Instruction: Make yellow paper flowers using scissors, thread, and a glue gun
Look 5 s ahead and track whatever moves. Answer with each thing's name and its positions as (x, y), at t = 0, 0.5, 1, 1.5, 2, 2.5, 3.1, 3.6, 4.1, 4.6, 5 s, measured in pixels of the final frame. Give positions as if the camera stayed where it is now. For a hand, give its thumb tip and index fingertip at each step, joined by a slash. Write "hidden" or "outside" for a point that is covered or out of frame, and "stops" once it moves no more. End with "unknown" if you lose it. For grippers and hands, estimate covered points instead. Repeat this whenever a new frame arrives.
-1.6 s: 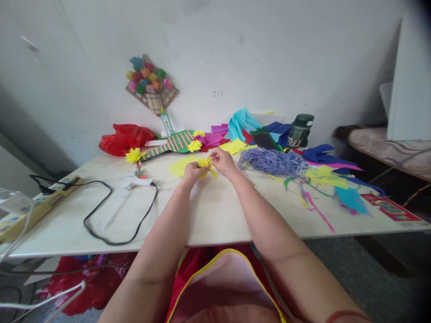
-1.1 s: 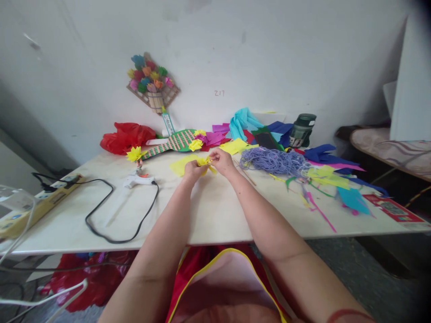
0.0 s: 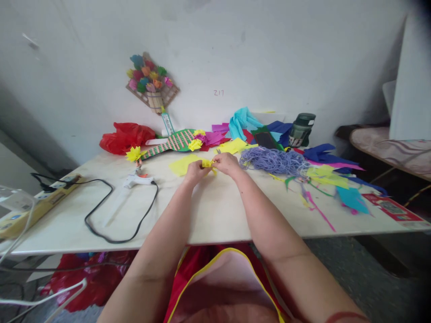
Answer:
yellow crepe paper flower: (207, 165) (204, 164) (205, 163) (206, 162) (207, 166) (205, 170) (202, 171) (201, 173) (205, 168) (207, 166) (205, 164)
left hand: (211, 168)/(208, 169) (211, 167)/(207, 168) (211, 166)/(208, 166) (210, 164)/(206, 166) (207, 158)/(207, 162) (203, 163)/(203, 167) (203, 164)/(201, 165) (202, 166)/(200, 166) (202, 157)/(205, 166) (211, 169)/(208, 170) (210, 166)/(207, 168)
right hand: (214, 164)/(212, 164) (211, 163)/(210, 163) (212, 162)/(210, 163) (212, 161)/(209, 162) (212, 161)/(210, 162) (208, 164)/(207, 167) (206, 166)/(206, 169) (205, 167)/(205, 170) (210, 163)/(210, 164) stops

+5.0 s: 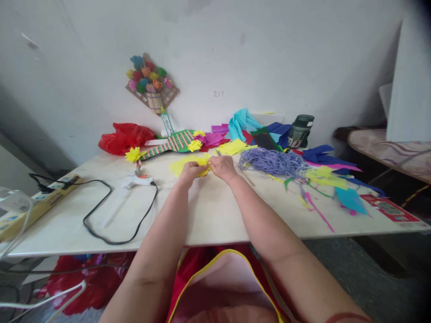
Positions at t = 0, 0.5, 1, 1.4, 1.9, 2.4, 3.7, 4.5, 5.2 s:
yellow crepe paper flower: (205, 165) (205, 163) (205, 163) (205, 164) (204, 163) (205, 165) (197, 156) (208, 166) (207, 169)
left hand: (210, 167)/(206, 168) (210, 166)/(207, 166) (210, 166)/(207, 166) (207, 167)/(207, 167) (206, 167)/(204, 168) (207, 168)/(203, 170) (198, 159)/(201, 159) (206, 166)/(204, 156) (210, 171)/(209, 163)

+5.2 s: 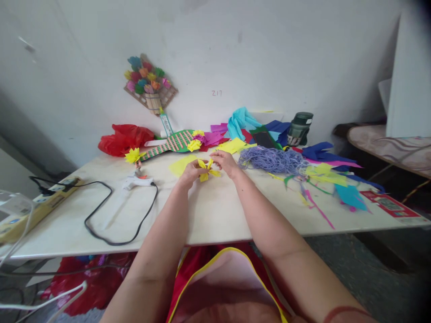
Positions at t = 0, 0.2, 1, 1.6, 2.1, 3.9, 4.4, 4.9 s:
left hand: (210, 171)/(208, 162) (210, 169)/(206, 161) (210, 167)/(206, 160) (210, 167)/(207, 160) (210, 165)/(208, 161) (207, 165)/(206, 164) (204, 163)/(204, 163) (201, 158)/(204, 164)
right hand: (213, 158)/(210, 157) (214, 159)/(211, 153) (212, 158)/(214, 163) (212, 160)/(215, 164) unknown

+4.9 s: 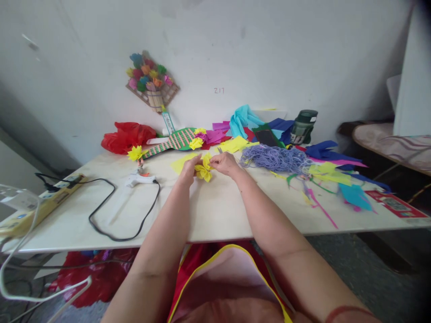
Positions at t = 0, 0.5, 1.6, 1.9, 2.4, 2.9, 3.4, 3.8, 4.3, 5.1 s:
left hand: (203, 156)/(206, 162) (206, 163)/(206, 167) (203, 159)/(202, 163) (203, 161)/(202, 163) (211, 165)/(207, 160) (209, 168)/(205, 164) stops

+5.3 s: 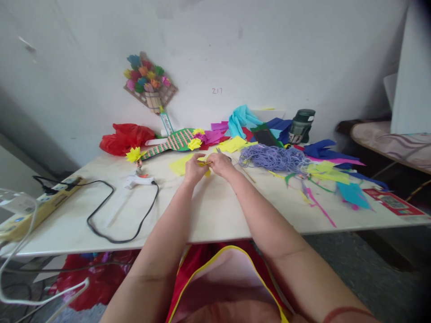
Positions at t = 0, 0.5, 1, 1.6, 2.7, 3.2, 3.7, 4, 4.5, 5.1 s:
right hand: (210, 163)/(206, 164) (208, 164)/(202, 166) (219, 154)/(215, 147) (214, 157)/(213, 153) (216, 157)/(213, 157) (216, 157)/(214, 153) (216, 157)/(213, 152) (215, 159)/(214, 158) (214, 159)/(211, 157) (212, 156)/(212, 155)

